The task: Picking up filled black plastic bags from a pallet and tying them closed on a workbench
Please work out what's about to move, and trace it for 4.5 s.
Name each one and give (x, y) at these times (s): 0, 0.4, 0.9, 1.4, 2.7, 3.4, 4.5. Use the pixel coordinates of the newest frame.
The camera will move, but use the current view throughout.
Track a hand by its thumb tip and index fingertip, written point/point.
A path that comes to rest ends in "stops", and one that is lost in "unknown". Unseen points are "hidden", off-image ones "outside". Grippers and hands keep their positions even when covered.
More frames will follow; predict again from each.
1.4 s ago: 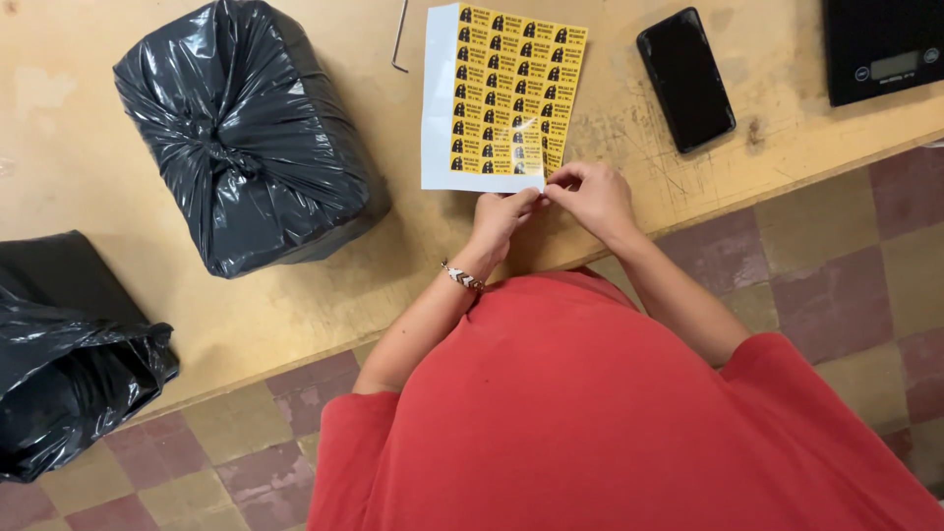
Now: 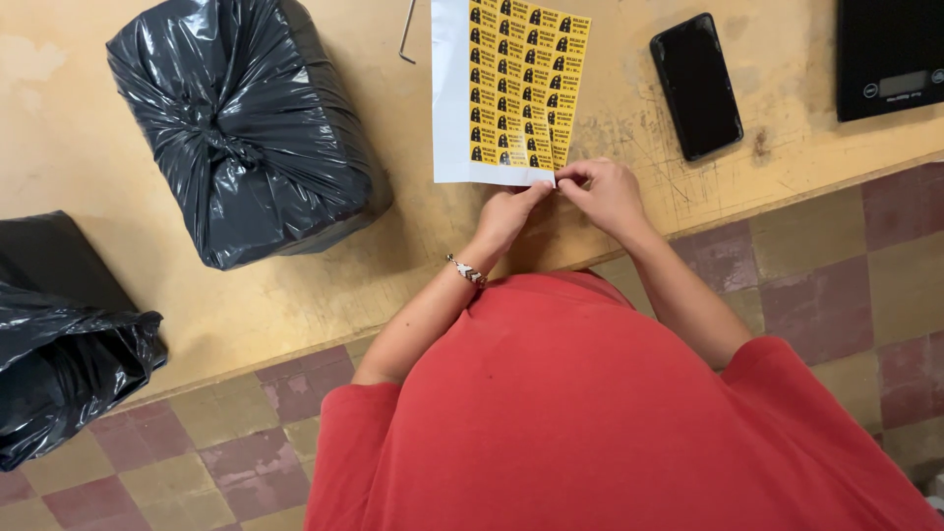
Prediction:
sheet of yellow stickers: (507, 89) (507, 90) (505, 87) (506, 85) (498, 96) (500, 94) (497, 63)
left hand: (557, 181)/(534, 199) (555, 184)/(532, 193) (555, 177)/(534, 195) (550, 177)/(534, 197) (556, 182)/(534, 205) (558, 178)/(535, 203) (550, 164)/(548, 184)
right hand: (560, 183)/(557, 176) (558, 185)/(556, 176) (552, 182)/(552, 177) (554, 184)/(551, 175) (555, 186)/(553, 182) (559, 184)/(555, 179) (623, 145)/(621, 145)

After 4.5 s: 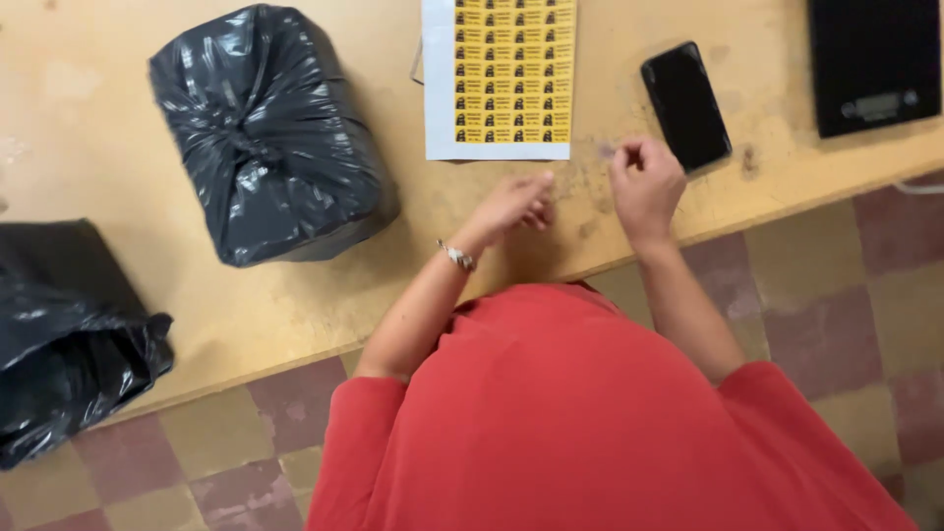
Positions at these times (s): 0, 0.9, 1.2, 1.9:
small yellow sticker: (608, 150) (369, 327) (344, 342) (325, 261)
left hand: (552, 172)/(550, 193) (368, 353)/(360, 343) (350, 362)/(336, 348) (332, 305)/(322, 295)
right hand: (621, 153)/(618, 153) (377, 313)/(371, 298) (354, 334)/(351, 324) (342, 258)/(338, 253)

